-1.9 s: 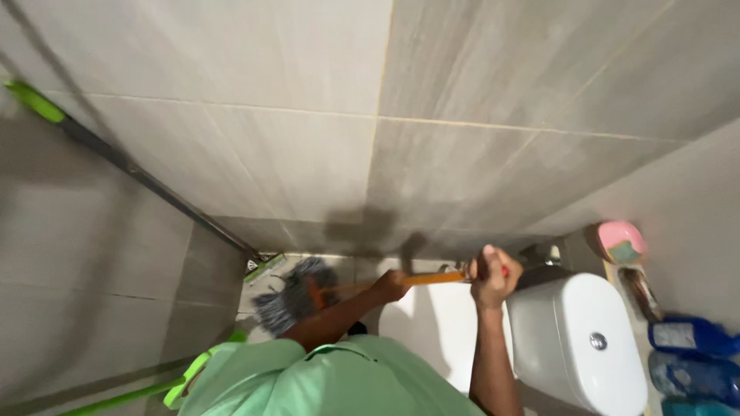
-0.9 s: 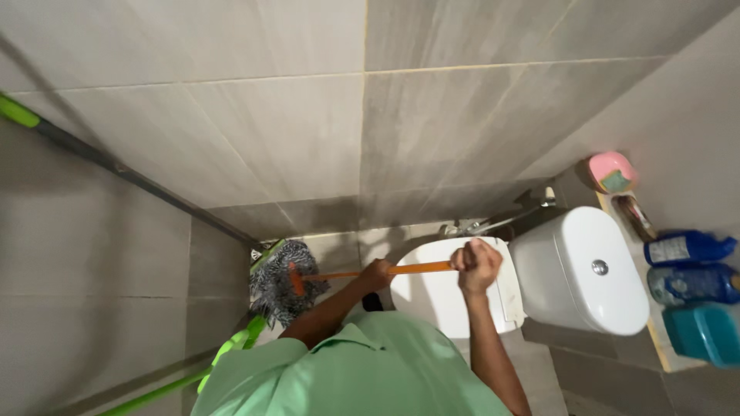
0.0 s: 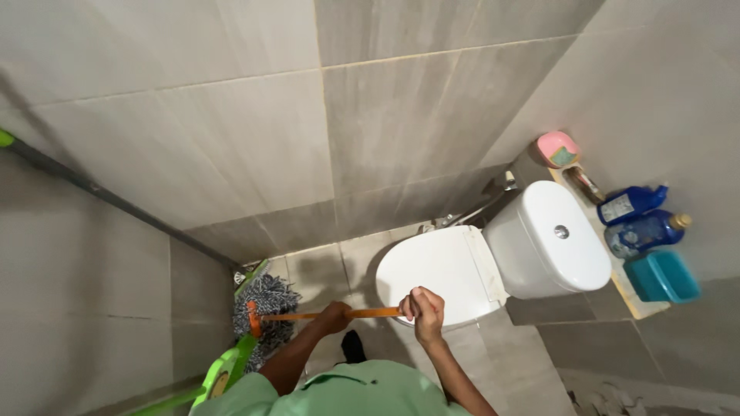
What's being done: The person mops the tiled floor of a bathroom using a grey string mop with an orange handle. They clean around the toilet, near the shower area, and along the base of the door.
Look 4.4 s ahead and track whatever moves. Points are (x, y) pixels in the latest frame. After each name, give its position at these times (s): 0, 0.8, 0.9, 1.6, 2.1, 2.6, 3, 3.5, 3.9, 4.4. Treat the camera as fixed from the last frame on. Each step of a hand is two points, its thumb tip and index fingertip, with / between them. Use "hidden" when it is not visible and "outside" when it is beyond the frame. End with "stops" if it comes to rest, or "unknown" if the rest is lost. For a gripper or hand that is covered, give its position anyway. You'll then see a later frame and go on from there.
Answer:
grey string mop with orange handle: (256, 318) (397, 393) (385, 403) outside outside (352, 410) outside (368, 405) outside outside
left hand: (359, 313)/(354, 316) outside outside outside outside outside outside outside outside outside
right hand: (422, 289)/(421, 310) outside outside outside outside outside outside outside outside outside

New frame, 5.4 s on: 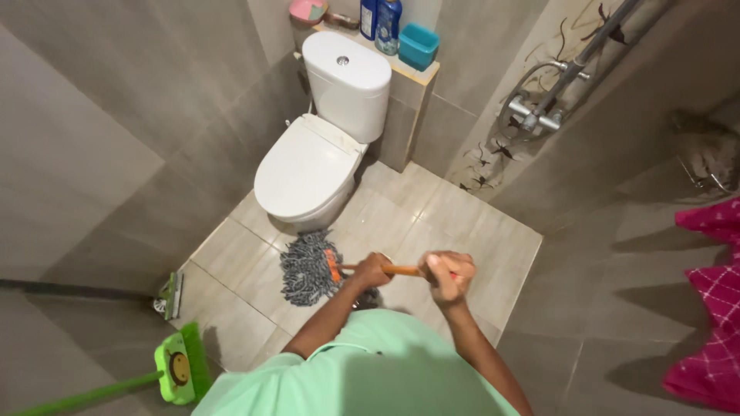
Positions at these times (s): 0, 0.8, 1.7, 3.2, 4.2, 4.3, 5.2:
grey string mop with orange handle: (334, 266) (338, 242) (289, 230) (274, 247) (395, 118) (393, 122) (387, 143)
left hand: (391, 273)/(390, 274) (409, 259)/(398, 262) (359, 238)/(353, 243) (322, 212)/(322, 214) (427, 110)/(426, 115) (422, 112)/(421, 116) (410, 117)/(407, 127)
right hand: (435, 255)/(436, 279) (456, 261)/(469, 279) (390, 254)/(411, 259) (350, 143)/(361, 153) (477, 11)/(482, 21) (469, 18)/(474, 27) (436, 15)/(442, 32)

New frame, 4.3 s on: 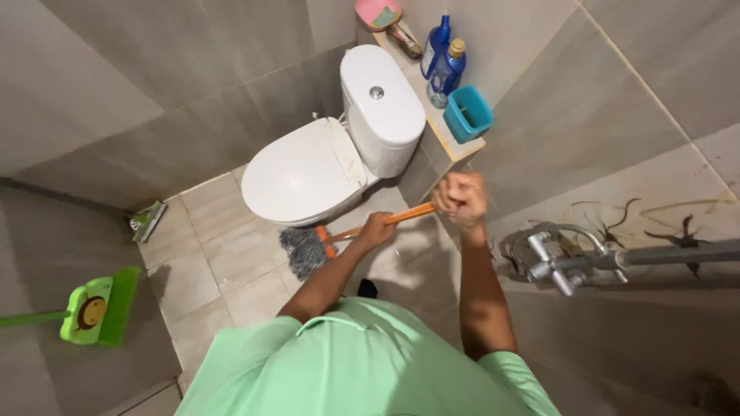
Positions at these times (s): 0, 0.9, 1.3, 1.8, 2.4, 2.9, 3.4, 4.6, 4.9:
grey string mop with orange handle: (326, 240) (303, 264) (260, 289) (188, 332) (285, 243) (235, 298) (316, 252) (352, 234) (299, 271)
left hand: (394, 222)/(393, 224) (377, 222)/(370, 228) (330, 251)/(328, 254) (298, 261)/(294, 261) (353, 235)/(349, 239) (324, 255)/(318, 253) (409, 207)/(404, 209) (430, 197)/(424, 198) (383, 226)/(377, 223)
right hand: (451, 191)/(457, 201) (412, 165)/(415, 185) (344, 204)/(356, 221) (315, 218)/(328, 231) (356, 195)/(371, 219) (340, 223)/(355, 228) (454, 150)/(464, 171) (496, 127)/(502, 150) (430, 177)/(438, 188)

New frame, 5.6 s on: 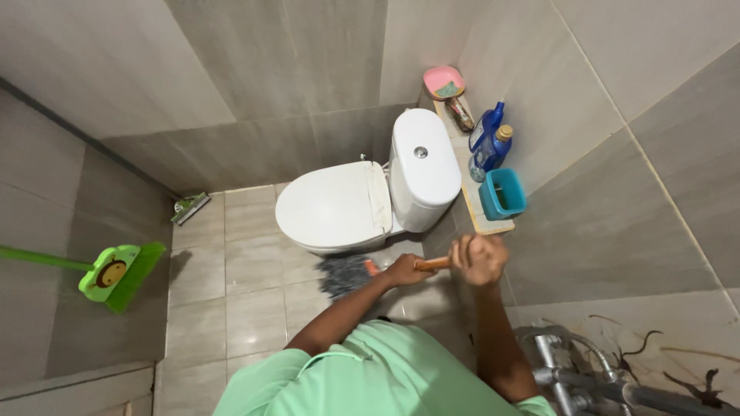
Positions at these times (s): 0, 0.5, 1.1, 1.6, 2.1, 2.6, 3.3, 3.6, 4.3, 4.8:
grey string mop with orange handle: (371, 269) (280, 300) (357, 280) (303, 299) (396, 266) (331, 306) (452, 255) (367, 296) (435, 272) (324, 312)
left hand: (431, 275)/(432, 270) (356, 275)/(353, 276) (429, 266)/(431, 264) (398, 266)/(388, 270) (468, 256)/(472, 254) (417, 272)/(412, 272) (491, 261)/(490, 260) (446, 274)/(439, 275) (497, 280)/(496, 275) (419, 284)/(415, 283)
right hand: (481, 240)/(475, 261) (402, 245)/(405, 269) (491, 228)/(490, 255) (459, 227)/(457, 247) (560, 219)/(557, 245) (486, 226)/(481, 245) (563, 220)/(562, 246) (522, 224)/(521, 245) (585, 243)/(583, 271) (487, 244)/(484, 263)

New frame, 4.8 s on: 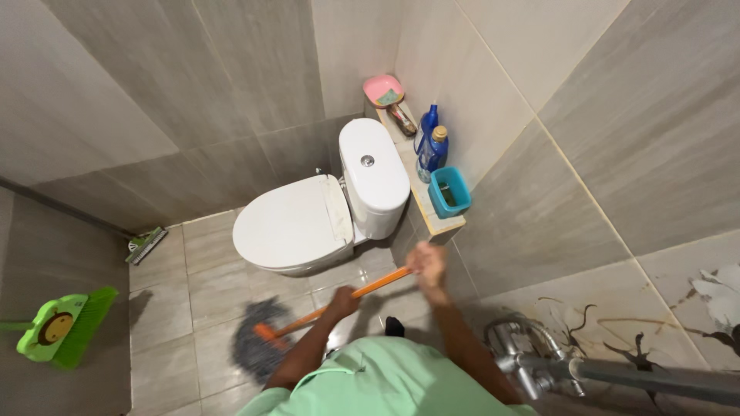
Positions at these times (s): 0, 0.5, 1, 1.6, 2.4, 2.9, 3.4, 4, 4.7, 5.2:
grey string mop with orange handle: (269, 335) (339, 299) (326, 312) (309, 331) (352, 331) (403, 393) (408, 363) outside outside outside
left hand: (369, 292)/(366, 291) (423, 277)/(418, 274) (419, 300)/(414, 299) (407, 362)/(402, 359) (424, 401)/(418, 393) outside outside outside outside outside
right hand: (423, 244)/(422, 264) (480, 225)/(481, 249) (496, 259)/(493, 282) (494, 394)/outside outside outside outside outside outside outside

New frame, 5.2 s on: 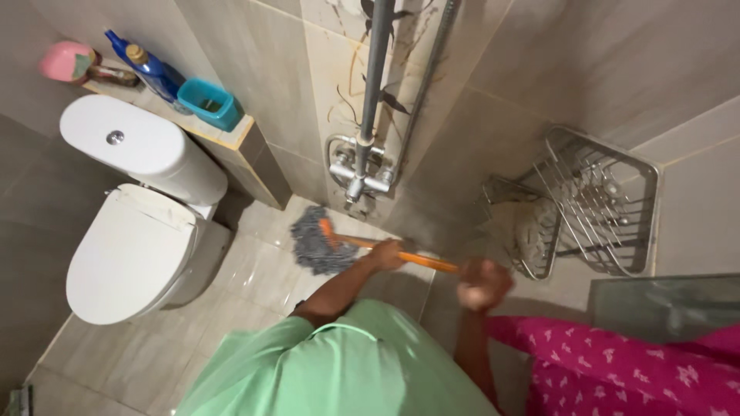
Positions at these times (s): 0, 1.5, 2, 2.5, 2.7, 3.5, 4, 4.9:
grey string mop with orange handle: (330, 235) (312, 245) (344, 243) (293, 235) (337, 258) (234, 258) (72, 411) (95, 350)
left hand: (411, 258)/(410, 255) (407, 258)/(406, 255) (419, 271)/(412, 268) (390, 263)/(389, 257) (419, 273)/(413, 269) (319, 234)/(319, 234) (184, 308)/(179, 314) (189, 267)/(192, 263)
right hand: (490, 267)/(484, 283) (499, 257)/(487, 281) (500, 283)/(489, 305) (468, 271)/(462, 290) (503, 268)/(488, 295) (344, 195)/(344, 221) (171, 254)/(185, 273) (138, 193)/(172, 206)

